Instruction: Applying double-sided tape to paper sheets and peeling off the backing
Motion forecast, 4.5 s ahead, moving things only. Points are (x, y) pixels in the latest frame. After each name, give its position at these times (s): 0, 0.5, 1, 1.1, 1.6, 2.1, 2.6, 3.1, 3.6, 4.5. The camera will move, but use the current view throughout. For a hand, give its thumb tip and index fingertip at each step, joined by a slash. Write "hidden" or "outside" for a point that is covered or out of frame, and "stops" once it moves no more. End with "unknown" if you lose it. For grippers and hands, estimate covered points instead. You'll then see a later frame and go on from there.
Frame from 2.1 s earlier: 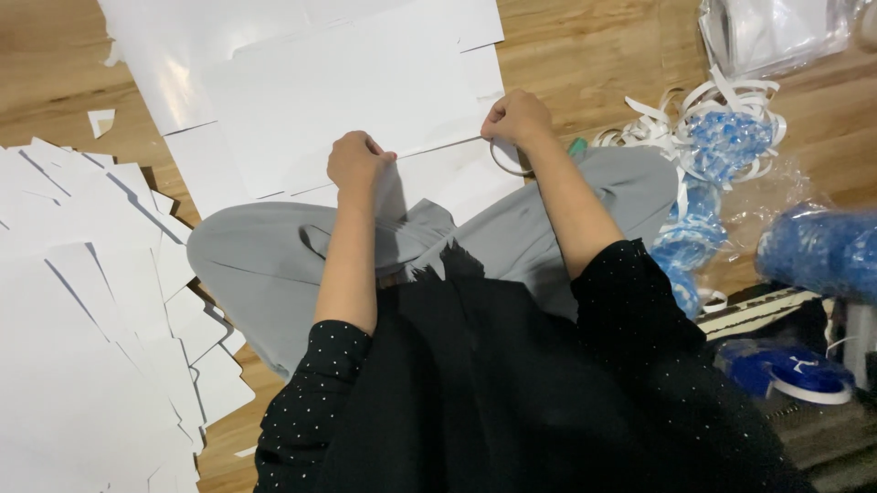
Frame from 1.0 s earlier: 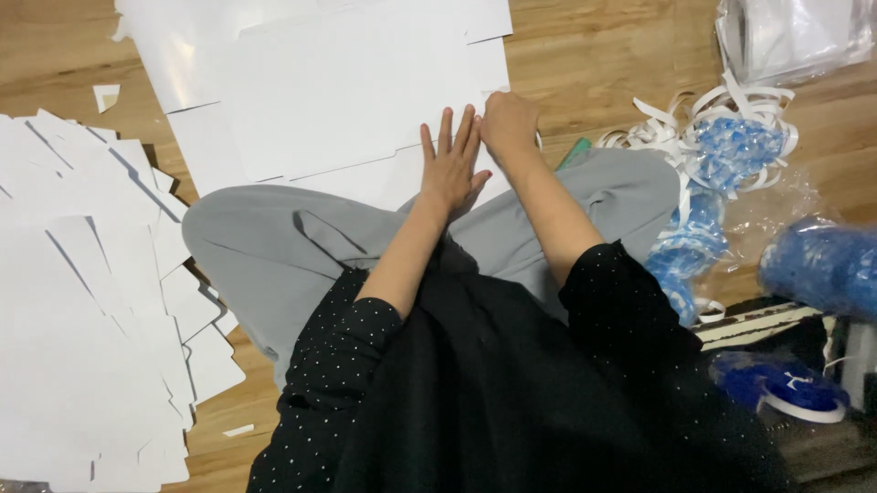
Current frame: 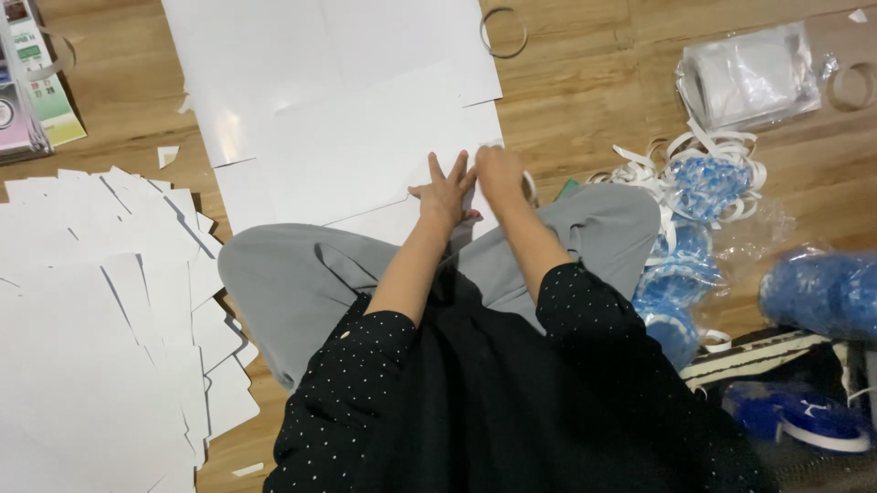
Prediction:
thin, nearly empty tape roll: (526, 185) (498, 204) (500, 211) (502, 208) (462, 199) (454, 199) (459, 202) (425, 143) (406, 134) (441, 125)
left hand: (477, 217)/(474, 171) (400, 159)/(374, 128) (365, 216)/(350, 198) (363, 216)/(350, 197) (444, 196)/(433, 180) (435, 192)/(430, 176) (416, 188)/(409, 173) (370, 132)/(367, 127) (364, 133)/(366, 129) (372, 125)/(364, 127)
right hand: (478, 166)/(487, 162) (474, 151)/(505, 140) (471, 184)/(485, 168) (473, 179)/(484, 166) (440, 194)/(436, 185) (432, 186)/(431, 180) (426, 190)/(430, 185) (396, 127)/(402, 126) (387, 118)/(386, 121) (385, 116)/(393, 121)

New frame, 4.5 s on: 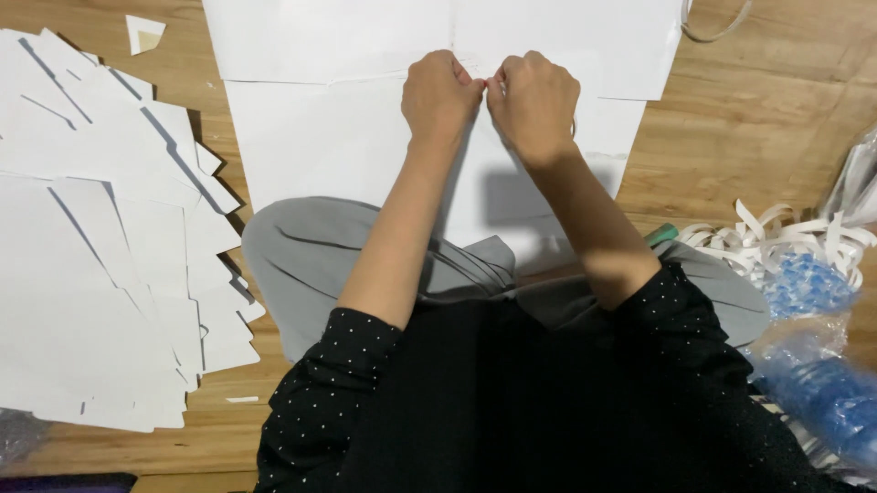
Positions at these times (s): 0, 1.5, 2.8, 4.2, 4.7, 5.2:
thin, nearly empty tape roll: (571, 127) (553, 98) (589, 82) (791, 255) stops
left hand: (476, 87)/(466, 90) (516, 92)/(516, 99) (521, 115)/(519, 106) (518, 77)/(534, 96) (540, 114)/(529, 89) (475, 100)/(487, 72)
right hand: (497, 78)/(506, 89) (548, 95)/(535, 95) (537, 114)/(537, 127) (511, 100)/(517, 101) (514, 100)/(514, 98) (539, 91)/(530, 82)

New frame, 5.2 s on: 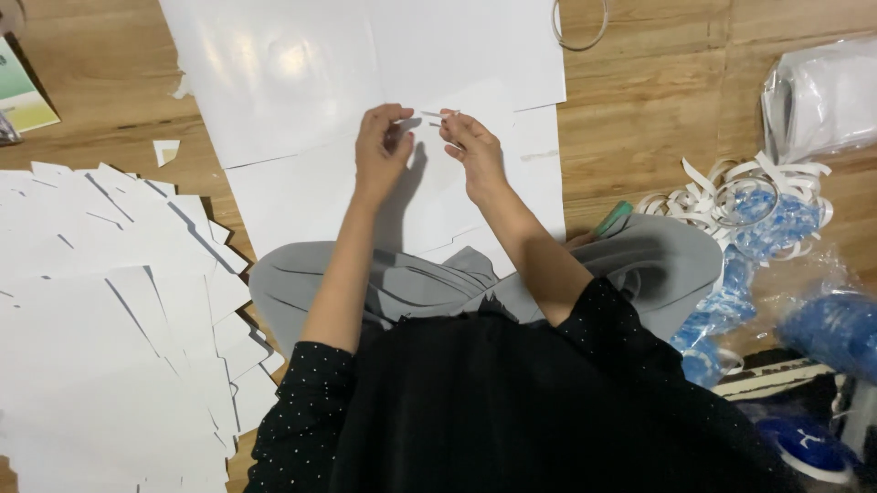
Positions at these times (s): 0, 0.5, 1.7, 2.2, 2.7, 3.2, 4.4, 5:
short strip of double-sided tape: (432, 115) (461, 175) (474, 157) (428, 123) (429, 117) (432, 117) (430, 124) (432, 128)
left hand: (408, 137)/(409, 114) (452, 181)/(449, 181) (405, 193)/(407, 181) (402, 137)/(406, 137) (408, 130)/(407, 134) (414, 125)/(403, 135) (413, 130)/(403, 137) (414, 135)/(402, 142)
right hand: (451, 116)/(446, 113) (475, 173)/(472, 164) (493, 155)/(495, 155) (444, 119)/(449, 124) (447, 116)/(449, 121) (450, 116)/(450, 121) (453, 119)/(456, 125) (461, 128)/(472, 118)

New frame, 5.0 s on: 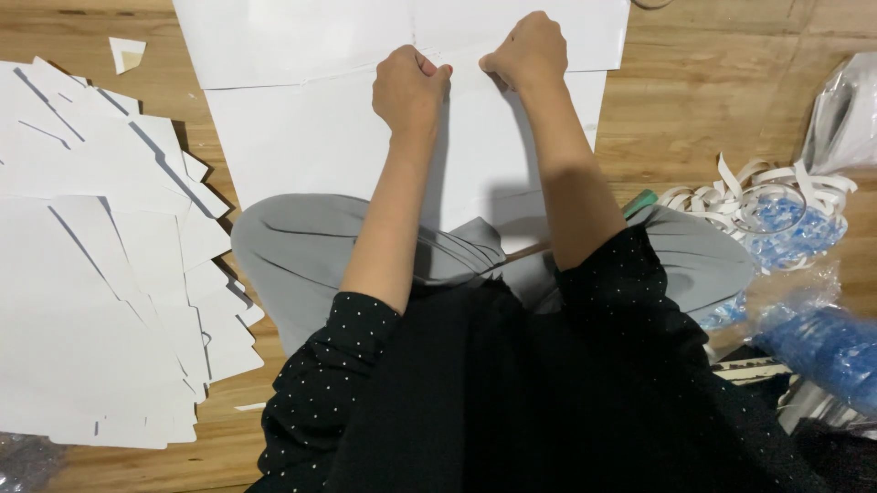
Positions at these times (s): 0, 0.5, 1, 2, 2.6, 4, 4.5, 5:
left hand: (442, 73)/(428, 80) (442, 69)/(428, 76) (446, 69)/(432, 72) (416, 146)/(417, 133) (439, 213)/(407, 207) (438, 219)/(395, 214) (443, 218)/(397, 208) (450, 219)/(405, 207)
right hand: (499, 74)/(516, 63) (509, 51)/(524, 67) (496, 55)/(528, 66) (543, 102)/(535, 84) (516, 304)/(519, 288) (748, 364)/(765, 356) unknown

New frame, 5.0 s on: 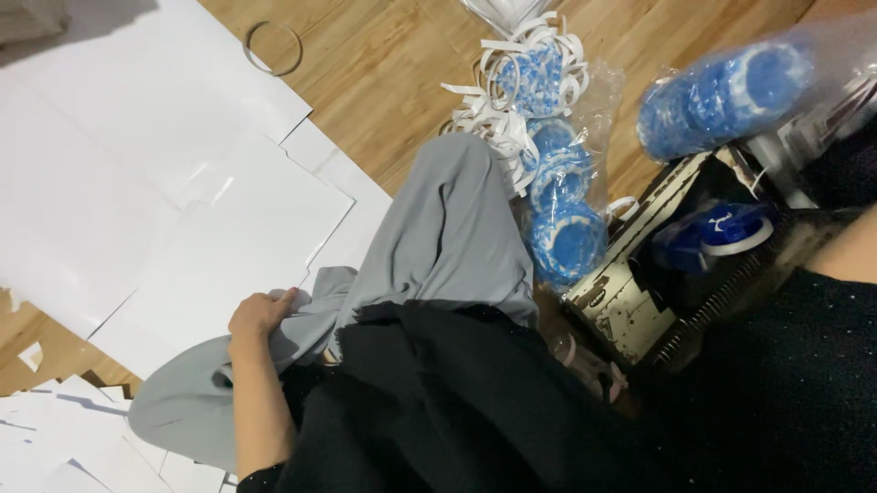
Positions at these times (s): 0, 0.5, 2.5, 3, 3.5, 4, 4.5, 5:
full white tape roll: hidden hidden hidden (269, 320) (320, 256) (322, 315) (340, 357) (287, 322)
blue-printed clear plastic wrapper: hidden hidden hidden (269, 320) (320, 253) (323, 321) (337, 354) (290, 322)
left hand: (297, 289)/(277, 307) (298, 286)/(281, 305) (288, 274)/(290, 293) (260, 319)/(236, 318) (321, 264)/(310, 272) (301, 294)/(299, 280) (266, 325)/(292, 356) (240, 301)/(273, 319)

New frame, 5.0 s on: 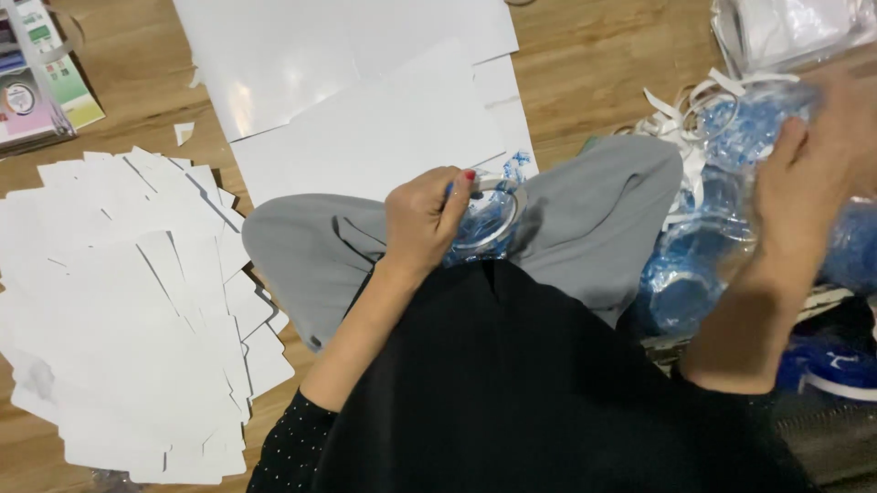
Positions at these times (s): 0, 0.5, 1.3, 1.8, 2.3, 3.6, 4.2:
full white tape roll: (481, 218) (523, 231) (507, 210) outside (740, 185) (366, 203) (470, 214)
blue-printed clear plastic wrapper: (484, 219) (531, 241) (518, 191) (500, 178) (692, 121) (624, 113) (742, 144)
left hand: (466, 177)/(461, 210) (506, 184)/(506, 217) (482, 180)/(481, 221) (453, 147)/(470, 153) (757, 182)/(731, 197) (302, 196)/(340, 209) (440, 180)/(458, 228)
right hand: (800, 120)/(834, 68) (540, 197)/(538, 197) (532, 199)/(524, 190) outside (756, 207)/(774, 186) (643, 83)/(645, 76) (489, 193)/(492, 234)

